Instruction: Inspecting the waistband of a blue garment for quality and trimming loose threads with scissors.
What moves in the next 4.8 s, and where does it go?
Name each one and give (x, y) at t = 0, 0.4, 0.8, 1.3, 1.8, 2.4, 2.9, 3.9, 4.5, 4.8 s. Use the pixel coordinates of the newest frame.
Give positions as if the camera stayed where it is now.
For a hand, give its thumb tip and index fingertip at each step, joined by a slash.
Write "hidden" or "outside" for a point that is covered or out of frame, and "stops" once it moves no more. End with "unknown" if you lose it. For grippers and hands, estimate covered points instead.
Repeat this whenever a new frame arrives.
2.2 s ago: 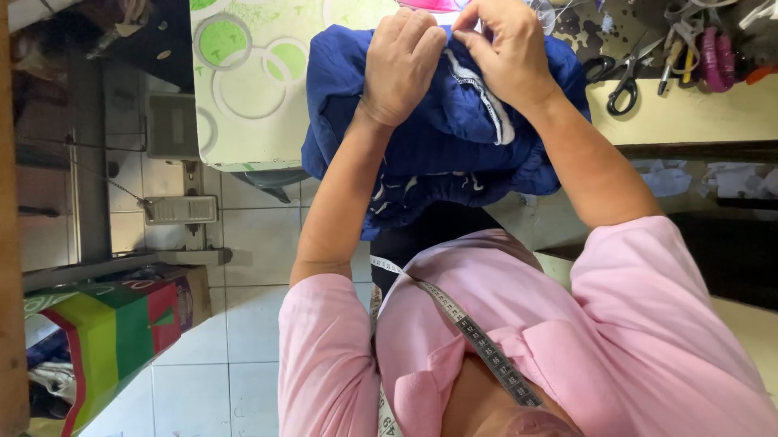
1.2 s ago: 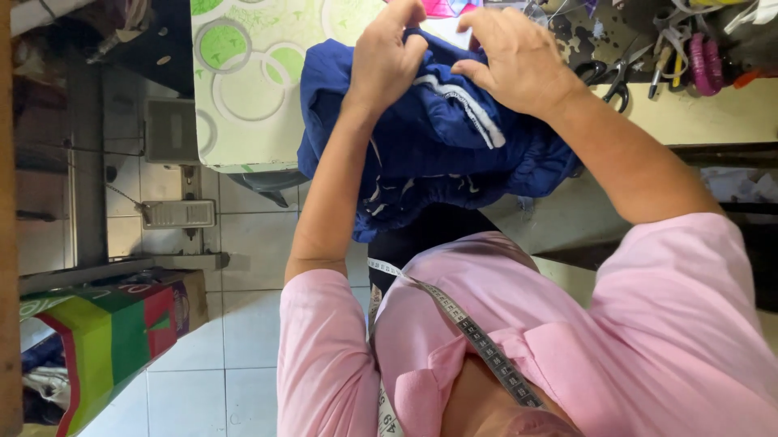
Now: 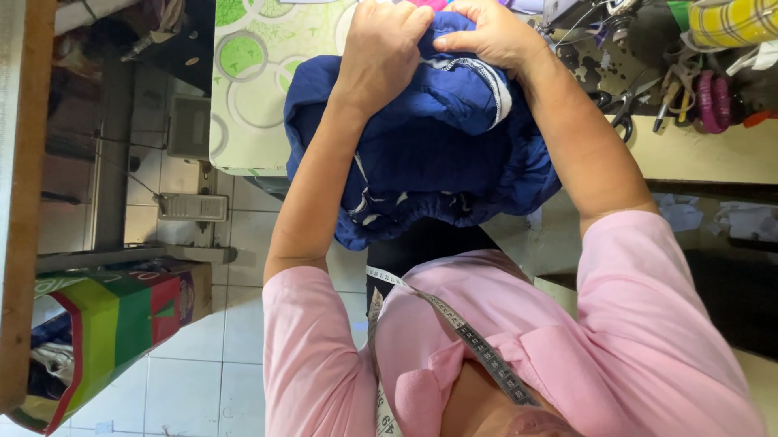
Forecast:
left hand: (405, 33)/(421, 24) (422, 17)/(422, 29) (422, 26)/(425, 18) (411, 33)/(421, 24) (429, 39)/(426, 42) (436, 40)/(431, 40) (425, 36)/(420, 35) (410, 60)/(418, 44) (425, 38)/(416, 54) (412, 47)/(412, 54)
right hand: (434, 46)/(426, 26) (424, 58)/(426, 51) (433, 24)/(440, 20) (432, 32)/(434, 32) (466, 61)/(453, 62) (443, 59)/(437, 46) (423, 54)/(431, 45) (457, 53)/(451, 60) (426, 42)/(447, 52) (441, 48)/(442, 50)

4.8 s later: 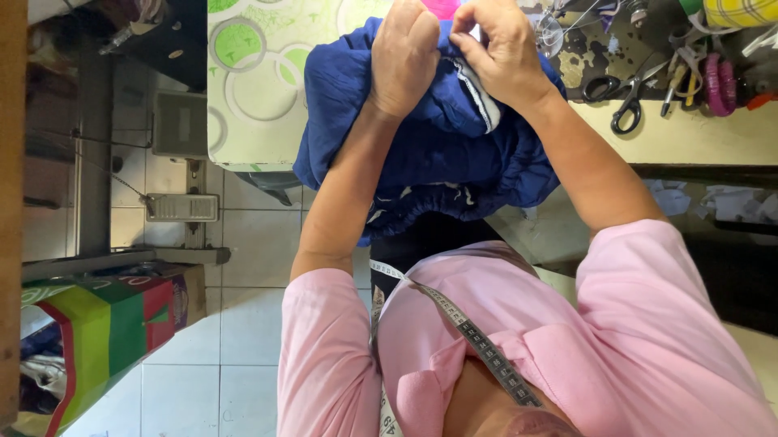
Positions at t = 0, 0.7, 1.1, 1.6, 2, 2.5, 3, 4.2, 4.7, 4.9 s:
blue garment with white trim: (432, 134) (434, 134) (434, 133) (439, 136) (436, 134) (430, 138) (432, 139) (178, 360) (424, 166) (427, 147)
left hand: (422, 33)/(424, 40) (440, 21)/(439, 34) (420, 25)/(428, 40) (454, 36)/(453, 52) (421, 54)/(415, 42) (436, 27)/(428, 41) (433, 63)/(444, 59) (158, 398)/(173, 421) (334, 84)/(329, 68) (368, 32)/(376, 34)
right hand: (455, 33)/(456, 35) (447, 36)/(455, 35) (475, 13)/(467, 24) (493, 38)/(490, 52) (492, 40)/(492, 50) outside/(469, 4) (457, 30)/(468, 36) (247, 217)/(233, 224) (452, 59)/(468, 26) (469, 31)/(458, 15)

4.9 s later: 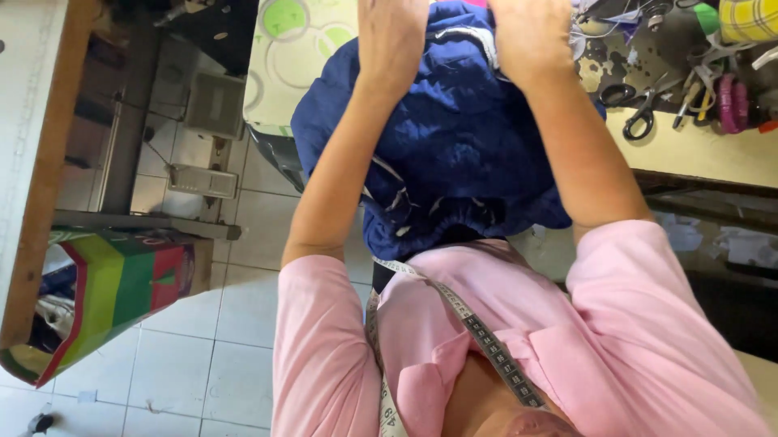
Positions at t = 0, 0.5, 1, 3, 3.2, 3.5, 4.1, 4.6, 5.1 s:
blue garment with white trim: (447, 131) (441, 127) (438, 125) (438, 143) (442, 137) (438, 136) (451, 140) (452, 145) (444, 148)
left hand: (407, 14)/(414, 16) outside (424, 11)/(432, 4) (414, 19)/(413, 19) (412, 6)/(412, 10) (414, 16)/outside (436, 5)/(435, 9) (434, 51)/(438, 19) (430, 45)/(425, 39)
right hand: (499, 28)/(491, 11) (429, 37)/(439, 12) (431, 36)/(430, 19) (447, 44)/(442, 43) unknown

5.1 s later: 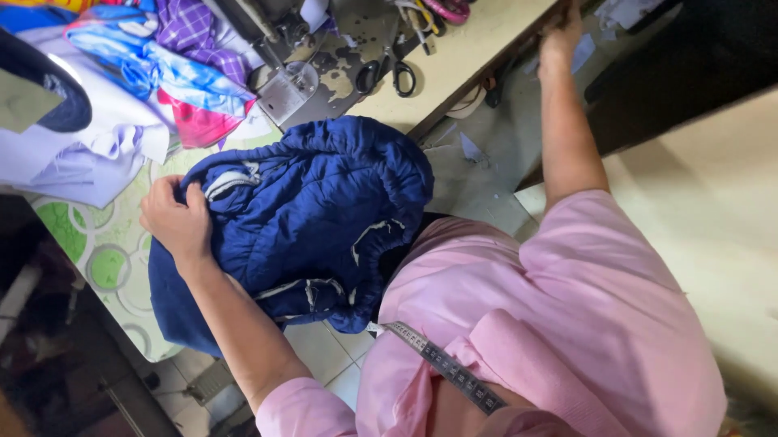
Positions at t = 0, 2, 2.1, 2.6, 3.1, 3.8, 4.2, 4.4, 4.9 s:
blue garment with white trim: (294, 228) (265, 237) (261, 238) (259, 246) (253, 255) (264, 248) (281, 243) (272, 246) (266, 245)
left hand: (195, 186)/(187, 185) (149, 169)/(148, 168) (148, 181)/(153, 188) (174, 205)/(161, 202) (150, 207)/(159, 217) (167, 207)/(160, 210) (195, 194)/(182, 194) (177, 200)/(163, 198) (175, 199)/(154, 192)
right hand: (551, 19)/outside (177, 176)/(147, 168) (173, 168)/(166, 166) (181, 171)/(183, 182) (164, 194)/(152, 185) (169, 173)/(172, 186) (214, 163)/(223, 166) (200, 179)/(187, 164) (184, 150)/(209, 153)

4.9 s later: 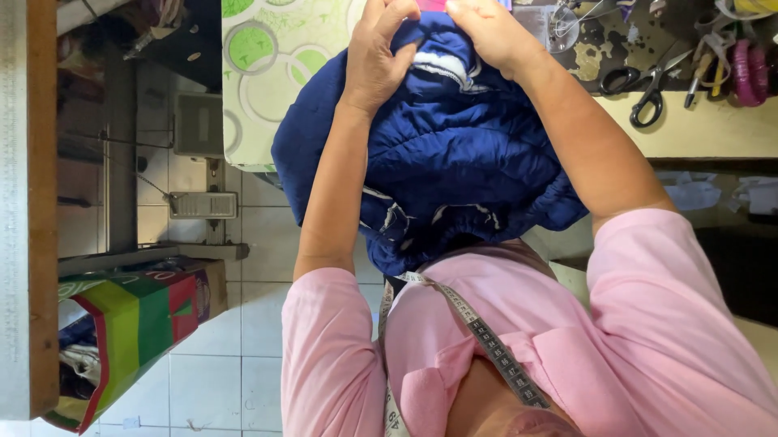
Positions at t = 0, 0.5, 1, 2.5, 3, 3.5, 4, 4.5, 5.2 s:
left hand: (414, 40)/(419, 19) (444, 25)/(441, 33) (413, 32)/(418, 20) (408, 24)/(400, 29) (410, 24)/(401, 39) (415, 14)/(425, 19) (430, 26)/(428, 46) (423, 52)/(436, 22) (413, 68)/(417, 61)
right hand: (450, 4)/(469, 26) (442, 56)/(426, 47) (443, 13)/(446, 19) unknown

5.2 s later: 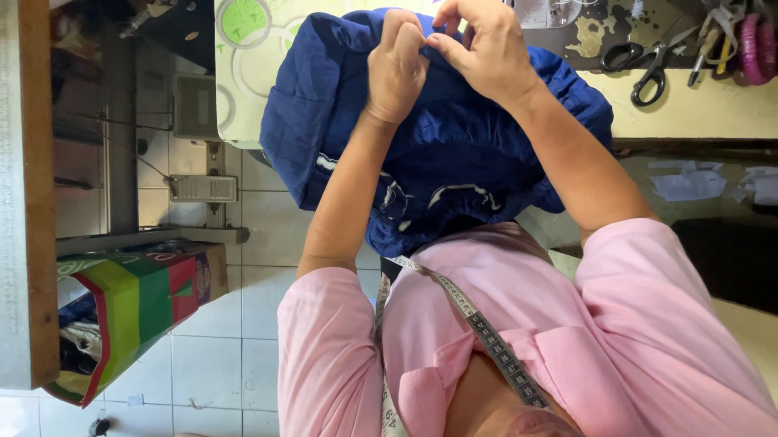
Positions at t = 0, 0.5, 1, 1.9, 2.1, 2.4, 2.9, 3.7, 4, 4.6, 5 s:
blue garment with white trim: (434, 134) (434, 133) (436, 131) (423, 132) (416, 128) (416, 126) (415, 126) (415, 129) (421, 131) stops
left hand: (411, 50)/(415, 42) (409, 49)/(415, 49) (410, 55)/(418, 39) (429, 45)/(407, 13) (412, 23)/(398, 1) (409, 6)/(412, 5) (417, 15)/(420, 10) (402, 7)/(405, 12) outside/(403, 12) (408, 19)/(412, 17) (407, 16)/(410, 20)
right hand: (430, 37)/(440, 26) (429, 35)/(431, 37) (455, 18)/(452, 26) outside/(467, 21) (423, 23)/(426, 14) (430, 27)/(421, 5) (433, 45)/(433, 35) (422, 19)/(423, 2) (419, 8)/(432, 12) (422, 23)/(434, 18) (437, 21)/(444, 24)

